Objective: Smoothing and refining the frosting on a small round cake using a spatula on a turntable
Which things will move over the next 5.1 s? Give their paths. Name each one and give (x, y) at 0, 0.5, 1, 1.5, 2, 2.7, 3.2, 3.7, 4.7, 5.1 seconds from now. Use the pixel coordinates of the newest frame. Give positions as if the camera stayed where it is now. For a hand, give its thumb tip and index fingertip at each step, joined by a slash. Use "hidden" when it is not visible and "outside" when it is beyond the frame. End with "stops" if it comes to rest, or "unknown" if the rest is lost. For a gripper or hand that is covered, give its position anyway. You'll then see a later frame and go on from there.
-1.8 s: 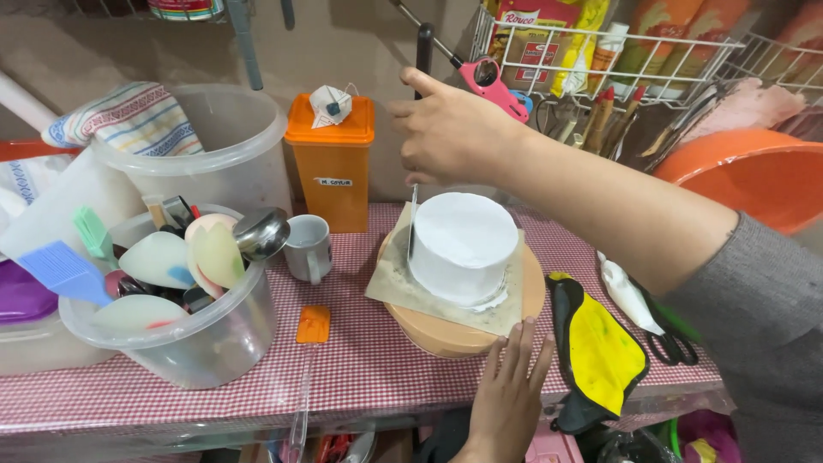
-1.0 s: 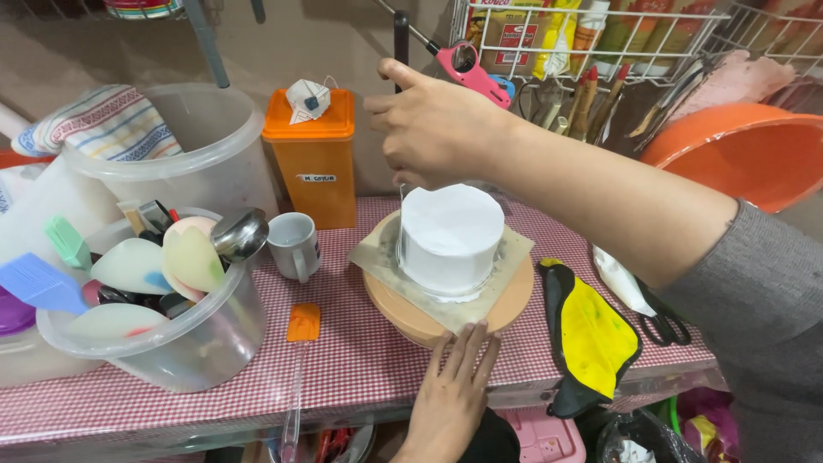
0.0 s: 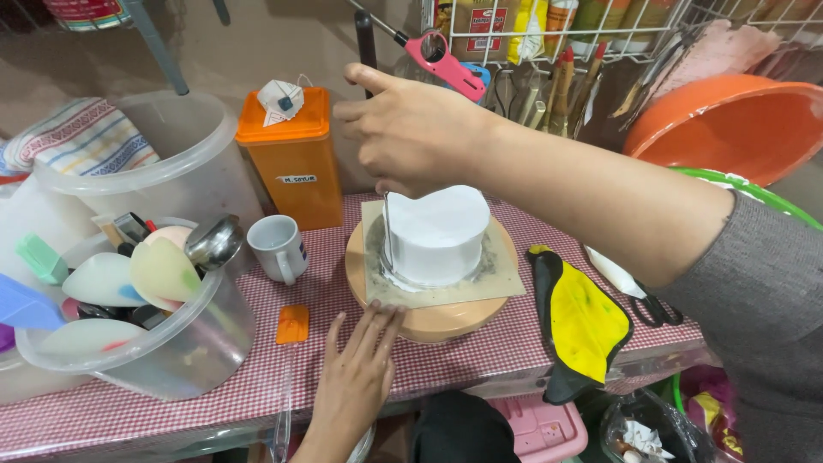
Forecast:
black-handled icing spatula: (377, 141) (383, 145) (386, 149) (391, 153) (389, 159) (391, 163) (384, 162) (385, 161) (388, 155) (393, 153)
left hand: (388, 362)/(401, 308) (375, 348)/(394, 296) (459, 377)/(475, 331) (380, 367)/(396, 325) (482, 374)/(491, 327) (380, 372)/(401, 332) (423, 376)/(442, 330) (412, 381)/(427, 343) (432, 374)/(444, 331) (362, 342)/(359, 314)
right hand: (380, 184)/(401, 164) (389, 179)/(409, 170) (389, 178)/(393, 176) (393, 196)/(404, 181) (389, 207)/(393, 183) (401, 217)/(410, 189) (382, 204)/(402, 187) (389, 199)/(400, 192) (393, 183)/(406, 183) (401, 194)/(408, 182)

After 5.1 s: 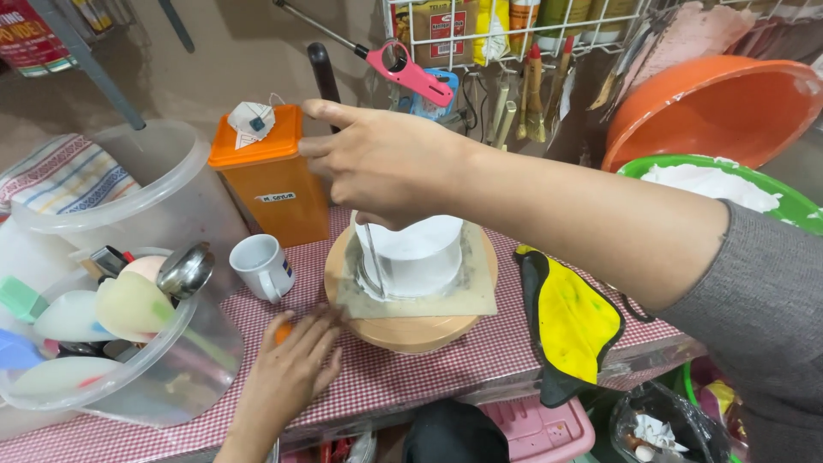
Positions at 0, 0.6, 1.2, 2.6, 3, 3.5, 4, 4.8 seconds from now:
black-handled icing spatula: (348, 170) (353, 173) (357, 178) (349, 182) (350, 177) (353, 172) (362, 170) (365, 173)
left hand: (343, 357)/(339, 328) (448, 394)/(462, 349) (320, 351)/(323, 322) (419, 396)/(446, 355) (332, 378)/(353, 336) (431, 390)/(450, 345) (332, 344)/(339, 311) (366, 384)/(379, 347)
right hand: (359, 210)/(367, 197) (356, 207)/(369, 197) (362, 224)/(368, 206) (355, 215)/(369, 215) (359, 211)/(368, 207) (360, 217)/(366, 199) (369, 211)/(378, 199) (372, 214)/(378, 206)

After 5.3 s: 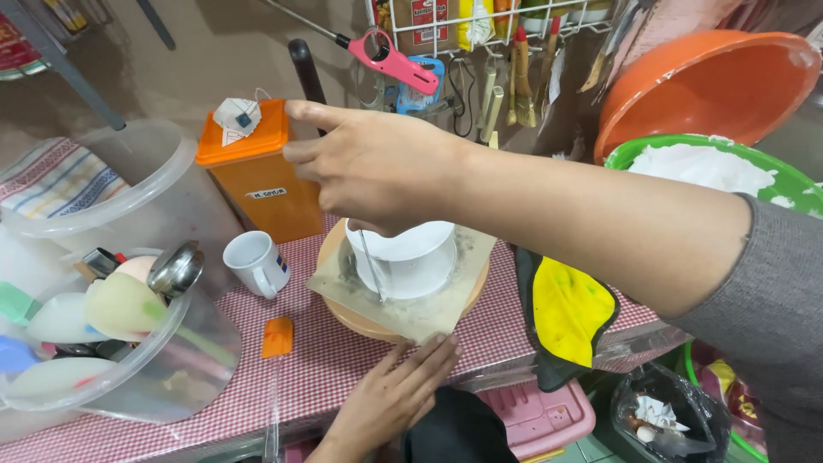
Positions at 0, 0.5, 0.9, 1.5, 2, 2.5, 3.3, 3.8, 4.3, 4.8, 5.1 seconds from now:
left hand: (434, 398)/(457, 355) (331, 381)/(350, 341) (422, 396)/(446, 352) (314, 346)/(323, 312) (414, 373)/(435, 332) (342, 343)/(348, 315) (341, 368)/(351, 330) (434, 392)/(453, 350) (351, 371)/(357, 339) (414, 397)/(432, 347) (387, 383)/(404, 341)

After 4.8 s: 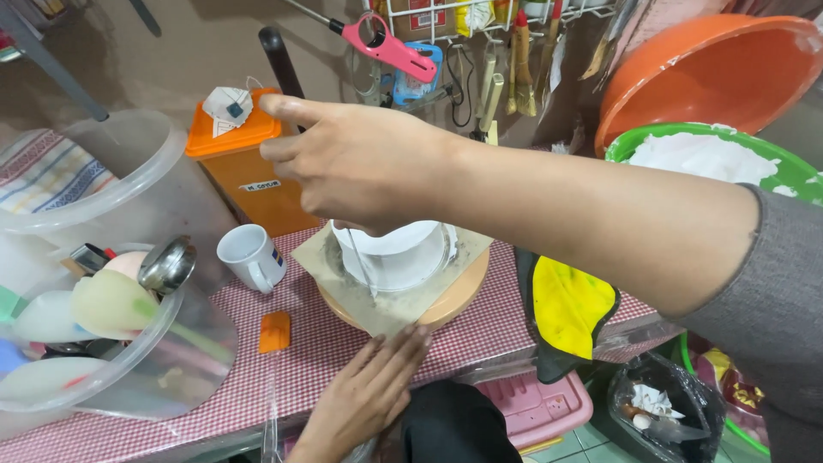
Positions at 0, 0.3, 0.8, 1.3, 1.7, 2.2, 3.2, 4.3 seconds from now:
black-handled icing spatula: (321, 163) (326, 162) (337, 158) (340, 156) (344, 154) (344, 160) (333, 164) (349, 168)
left hand: (411, 392)/(429, 342) (383, 378)/(400, 336) (314, 331)/(321, 310) (394, 380)/(411, 330) (298, 323)/(306, 283) (390, 378)/(408, 335) (343, 378)/(394, 346) (407, 373)/(433, 342)
right hand: (332, 201)/(339, 198) (340, 202)/(347, 201) (348, 193)/(358, 192) (350, 196)/(358, 192) (349, 200)/(359, 192) (349, 205)/(357, 197) (343, 205)/(349, 203) (357, 222)/(360, 201)

